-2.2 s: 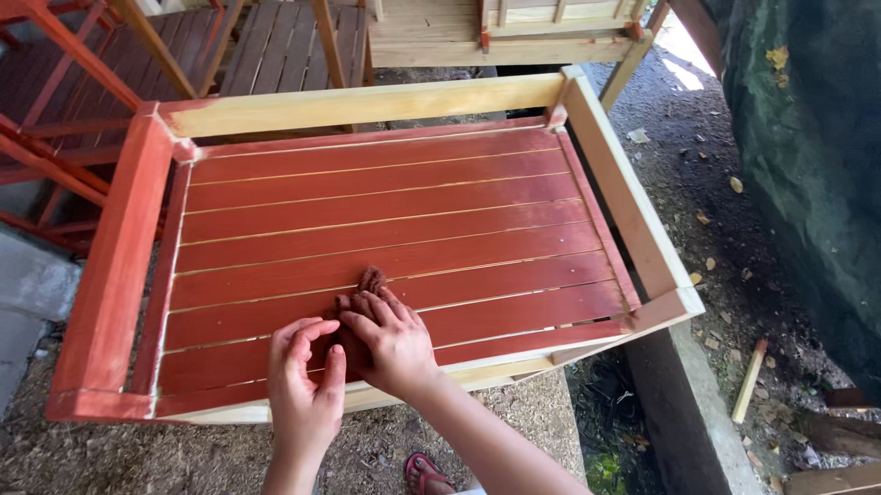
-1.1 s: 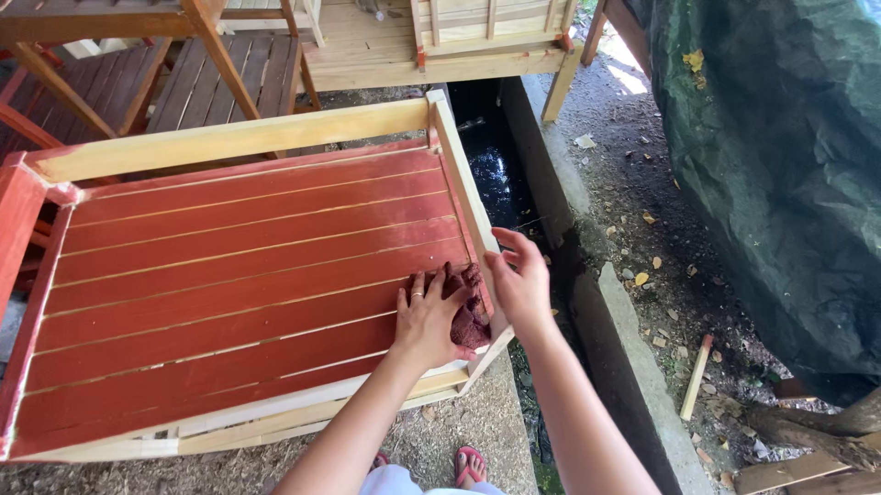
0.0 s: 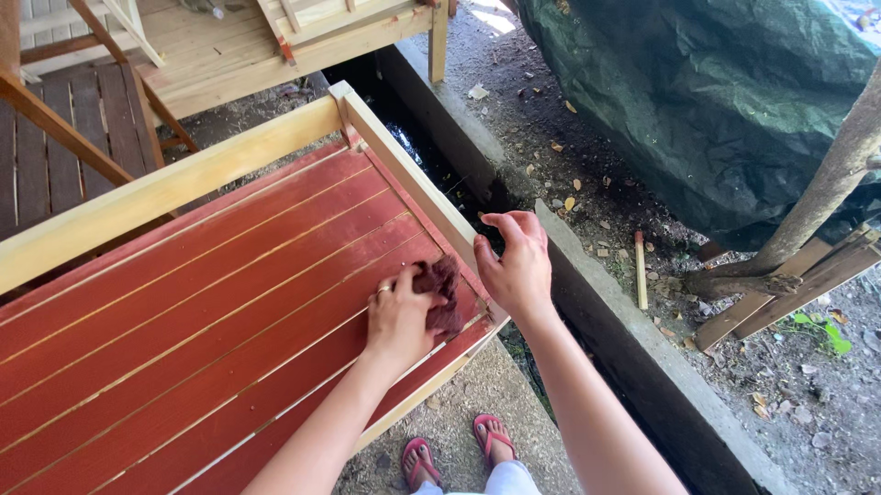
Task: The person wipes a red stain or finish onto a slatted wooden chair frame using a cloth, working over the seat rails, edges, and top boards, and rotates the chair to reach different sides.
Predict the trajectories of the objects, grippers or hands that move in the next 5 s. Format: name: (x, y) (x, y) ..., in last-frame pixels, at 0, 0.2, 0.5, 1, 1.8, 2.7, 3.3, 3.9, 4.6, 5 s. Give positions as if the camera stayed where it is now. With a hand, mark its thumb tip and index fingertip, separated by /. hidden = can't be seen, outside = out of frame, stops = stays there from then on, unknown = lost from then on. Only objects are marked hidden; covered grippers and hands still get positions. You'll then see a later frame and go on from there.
dark red stained cloth: (439, 293) (454, 293) (460, 288) (477, 309) (476, 308) (370, 343) (413, 287) (444, 259) (438, 253) (410, 223)
left hand: (436, 334)/(443, 306) (458, 327)/(457, 301) (467, 315)/(470, 295) (500, 335)/(485, 310) (487, 327)/(484, 300) (383, 371)/(374, 346) (417, 316)/(412, 295) (456, 279)/(450, 260) (466, 278)/(455, 259) (434, 240)/(416, 215)
right hand: (478, 238)/(486, 217) (474, 240)/(484, 219) (480, 239)/(491, 218) (479, 246)/(488, 224) (480, 242)/(490, 218) (473, 235)/(486, 210) (469, 237)/(487, 208) (464, 230)/(480, 199) (475, 224)/(492, 193) (477, 232)/(496, 199)

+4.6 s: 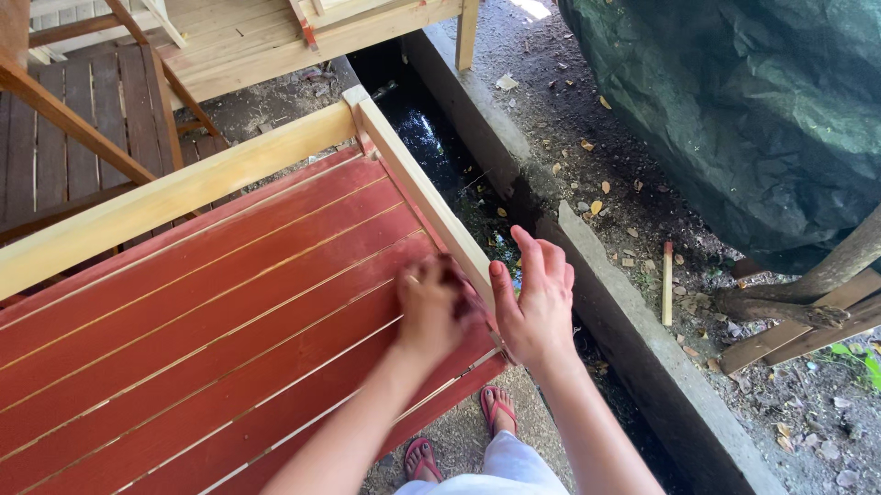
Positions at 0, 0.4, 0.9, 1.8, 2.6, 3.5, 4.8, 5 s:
dark red stained cloth: (452, 286) (423, 249) (419, 303) (408, 221) (398, 202) (284, 234) (309, 200) (377, 169)
left hand: (480, 316)/(470, 294) (448, 268)/(430, 241) (426, 335)/(421, 312) (429, 235)/(413, 206) (419, 217)/(402, 195) (306, 249)/(285, 234) (330, 217)/(312, 199) (395, 189)/(384, 171)
right hand: (494, 268)/(516, 231) (496, 275)/(520, 237) (456, 230)/(478, 191) (463, 198)/(477, 161) (453, 206)/(464, 165) (401, 146)/(410, 103) (389, 154)/(397, 108) (393, 155)/(399, 107)

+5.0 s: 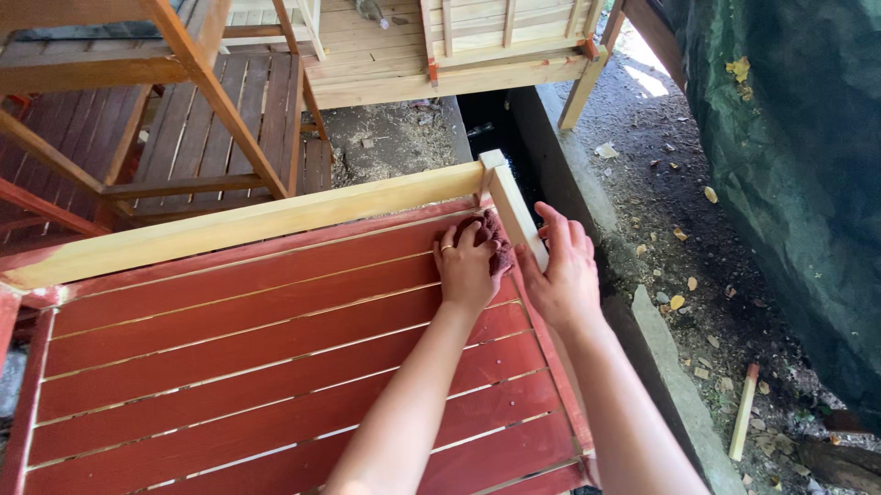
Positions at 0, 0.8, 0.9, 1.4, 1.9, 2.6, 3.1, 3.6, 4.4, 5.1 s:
dark red stained cloth: (489, 243) (298, 304) (378, 299) (430, 309) (356, 353) (396, 377) (319, 422) (529, 383) (477, 433) outside
left hand: (502, 267)/(496, 247) (312, 327)/(301, 310) (389, 324)/(385, 304) (423, 341)/(431, 316) (373, 378)/(364, 358) (378, 423)/(399, 391) (333, 457)/(331, 426) (536, 417)/(545, 392) (491, 481)/(499, 454) outside
right hand: (521, 247)/(542, 204) (506, 251)/(531, 202) (505, 251)/(531, 203) (519, 254)/(538, 209) (503, 249)/(525, 205) (504, 262)/(523, 213) (485, 266)/(505, 214) (497, 260)/(518, 215) (496, 254)/(517, 211) (514, 238)/(530, 199)

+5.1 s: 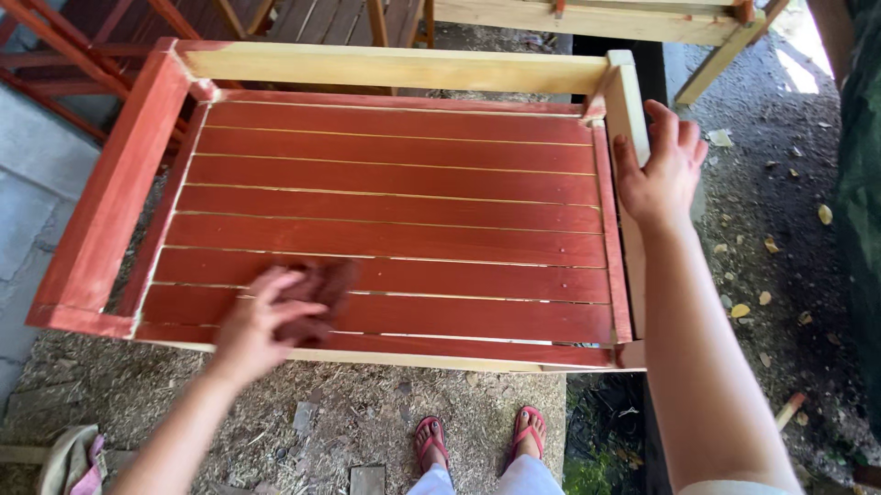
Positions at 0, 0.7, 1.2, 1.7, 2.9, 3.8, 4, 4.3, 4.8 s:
dark red stained cloth: (317, 298) (427, 291) (566, 298) (188, 272) (359, 224) (359, 168) (285, 186) (161, 176) (162, 186)
left hand: (292, 337)/(321, 309) (440, 333)/(447, 309) (555, 347)/(563, 325) (202, 303)/(189, 274) (331, 259)/(356, 236) (371, 199)/(342, 149) (255, 238)/(219, 188) (127, 323)/(109, 304) (163, 312)/(156, 294)
right hand: (622, 143)/(652, 106) (628, 128)/(666, 76) (571, 137)/(595, 80) (361, 185)/(345, 137) (452, 160)/(444, 126) (382, 147)/(342, 141) (282, 191)/(280, 145) (163, 197)/(177, 146) (161, 225)/(168, 167)

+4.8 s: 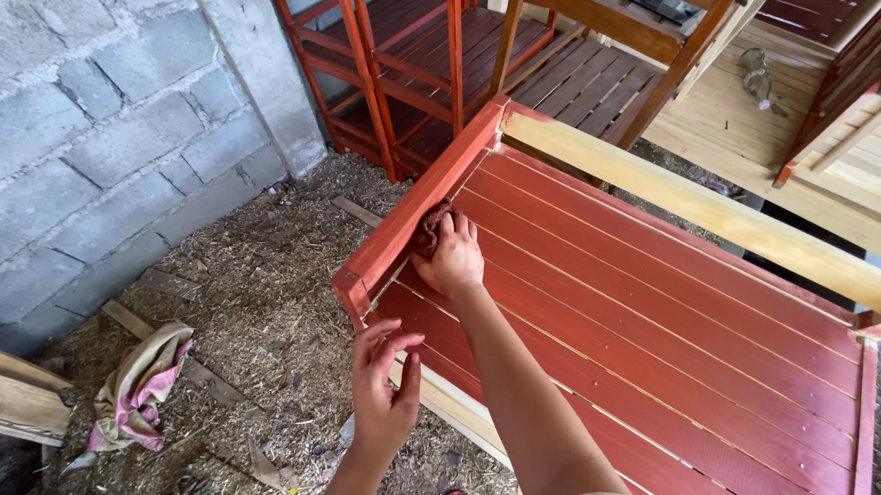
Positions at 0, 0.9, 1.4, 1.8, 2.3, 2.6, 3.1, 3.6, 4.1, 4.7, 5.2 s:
dark red stained cloth: (432, 228) (832, 448) (765, 404) (491, 242) (583, 282) (849, 419) (637, 264) (515, 196) (837, 348) (533, 196) (587, 230)
left hand: (414, 357)/(418, 339) (662, 433)/(665, 411) (565, 343)/(571, 325) (451, 289)/(454, 267) (520, 315)/(521, 282) (554, 322)/(550, 280) (493, 292)/(485, 250) (483, 279)/(486, 235) (571, 299)/(569, 260) (456, 273)/(466, 244) (494, 286)/(510, 267)
right hand: (413, 259)/(445, 215) (795, 463)/(861, 452) (737, 405)/(753, 397) (451, 251)/(474, 226) (560, 322)/(573, 282) (825, 425)/(856, 413) (601, 282)/(626, 262) (495, 228)/(500, 197) (815, 355)/(845, 335) (507, 209)/(520, 190) (573, 253)/(573, 227)

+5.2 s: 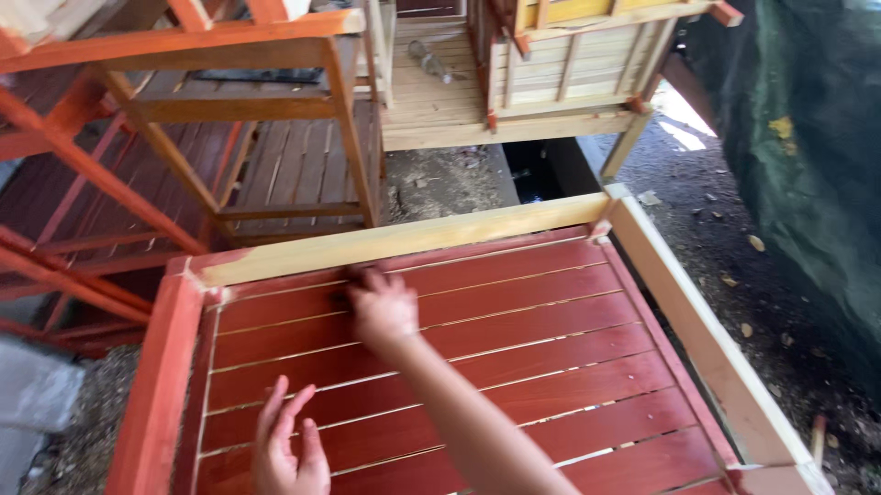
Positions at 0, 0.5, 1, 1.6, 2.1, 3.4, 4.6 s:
dark red stained cloth: (363, 286) (588, 248) (589, 249) (786, 362) (715, 322) (745, 371) (790, 425)
left hand: (308, 421)/(309, 391) (420, 409)/(424, 387) (399, 437)/(401, 417) (584, 403)/(594, 378) (652, 393)/(663, 366) outside outside
right hand: (367, 315)/(350, 292) (589, 258)/(595, 249) (582, 259)/(596, 245) (773, 373)/(786, 321) (714, 319)/(720, 282) (739, 391)/(730, 340) (788, 414)/(784, 368)

